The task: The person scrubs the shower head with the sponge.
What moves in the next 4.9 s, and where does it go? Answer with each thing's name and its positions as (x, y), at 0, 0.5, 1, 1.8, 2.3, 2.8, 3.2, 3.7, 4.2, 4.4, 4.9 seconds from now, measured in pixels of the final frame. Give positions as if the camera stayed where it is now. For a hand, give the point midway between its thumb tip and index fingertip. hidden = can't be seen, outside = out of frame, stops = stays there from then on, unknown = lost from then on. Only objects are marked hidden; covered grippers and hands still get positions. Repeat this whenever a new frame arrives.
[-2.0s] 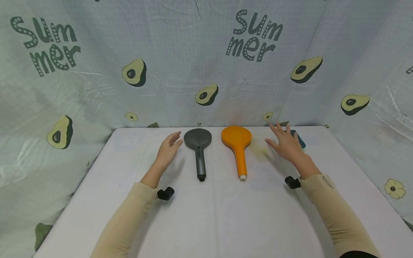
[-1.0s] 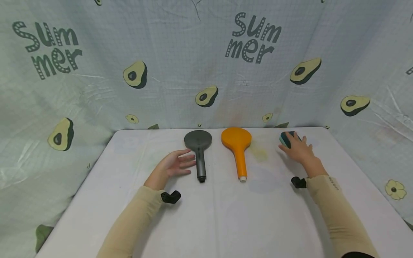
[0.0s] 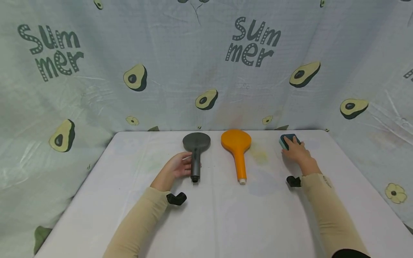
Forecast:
blue-green sponge: (289, 141) (289, 142) (289, 142) (252, 130) (224, 132) (215, 132) (205, 136) (212, 131) (200, 137) (207, 131) (205, 131)
right hand: (282, 144) (283, 143) (282, 143) (249, 133) (223, 136) (213, 138) (207, 145) (214, 136) (202, 144) (210, 137) (208, 139)

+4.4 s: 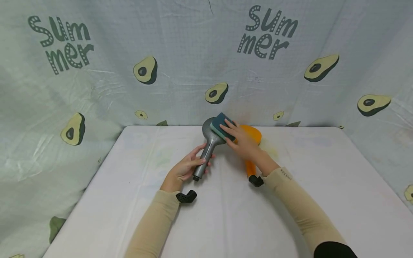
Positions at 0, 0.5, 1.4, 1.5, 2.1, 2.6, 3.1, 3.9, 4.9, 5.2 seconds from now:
blue-green sponge: (223, 127) (221, 128) (229, 122) (224, 124) (218, 128) (219, 128) (217, 125) (209, 132) (215, 123) (221, 120)
right hand: (220, 133) (217, 135) (224, 126) (221, 129) (215, 135) (216, 135) (214, 131) (206, 140) (212, 128) (216, 125)

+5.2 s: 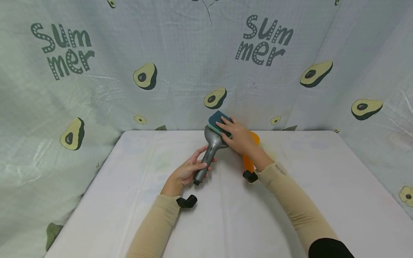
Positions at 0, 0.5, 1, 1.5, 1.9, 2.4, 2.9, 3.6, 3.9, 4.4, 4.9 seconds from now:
blue-green sponge: (220, 124) (211, 132) (216, 126) (215, 125) (213, 126) (220, 122) (211, 133) (220, 131) (216, 135) (228, 127) (224, 133)
right hand: (215, 129) (209, 138) (212, 131) (212, 130) (208, 132) (214, 126) (209, 139) (217, 138) (215, 143) (225, 134) (222, 141)

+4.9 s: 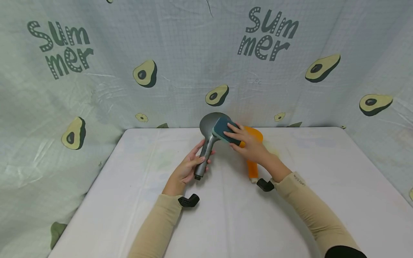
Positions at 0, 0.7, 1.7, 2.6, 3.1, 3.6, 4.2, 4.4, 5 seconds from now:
grey shower head: (210, 140) (212, 142) (215, 143) (218, 147) (218, 147) (217, 145) (217, 145) (215, 144) (210, 140)
blue-green sponge: (226, 131) (230, 125) (234, 121) (231, 121) (217, 127) (221, 125) (233, 120) (226, 124) (230, 124)
left hand: (203, 148) (205, 150) (207, 151) (210, 155) (210, 155) (210, 154) (209, 153) (207, 151) (204, 148)
right hand: (224, 140) (227, 132) (229, 124) (226, 124) (214, 133) (217, 131) (228, 124) (222, 131) (226, 133)

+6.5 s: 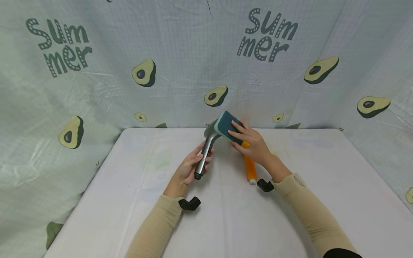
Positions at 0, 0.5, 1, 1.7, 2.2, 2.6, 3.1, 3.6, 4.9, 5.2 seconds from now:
grey shower head: (210, 139) (210, 139) (211, 139) (217, 144) (221, 146) (222, 146) (219, 147) (215, 146) (218, 142) (219, 142)
blue-green sponge: (229, 127) (234, 126) (235, 125) (233, 126) (228, 123) (230, 122) (217, 127) (215, 128) (225, 121) (236, 116)
left hand: (203, 147) (203, 148) (203, 148) (211, 151) (213, 154) (214, 154) (213, 154) (211, 151) stops
right hand: (229, 138) (233, 137) (233, 136) (231, 134) (224, 131) (226, 129) (215, 137) (213, 137) (221, 131) (233, 123)

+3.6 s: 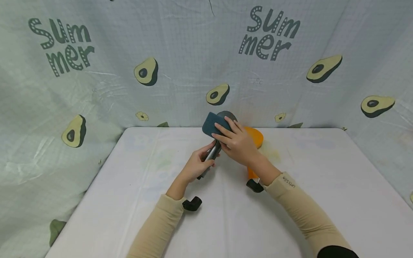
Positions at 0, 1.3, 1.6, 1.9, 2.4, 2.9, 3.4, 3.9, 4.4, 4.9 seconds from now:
grey shower head: (217, 145) (219, 141) (220, 141) (216, 141) (211, 138) (208, 136) (211, 134) (215, 140) (216, 143) (216, 144)
blue-green sponge: (216, 127) (226, 120) (238, 115) (239, 118) (240, 120) (243, 122) (240, 123) (235, 125) (230, 127) (232, 127)
right hand: (214, 136) (222, 130) (234, 122) (237, 123) (238, 127) (240, 128) (237, 131) (233, 131) (226, 132) (227, 134)

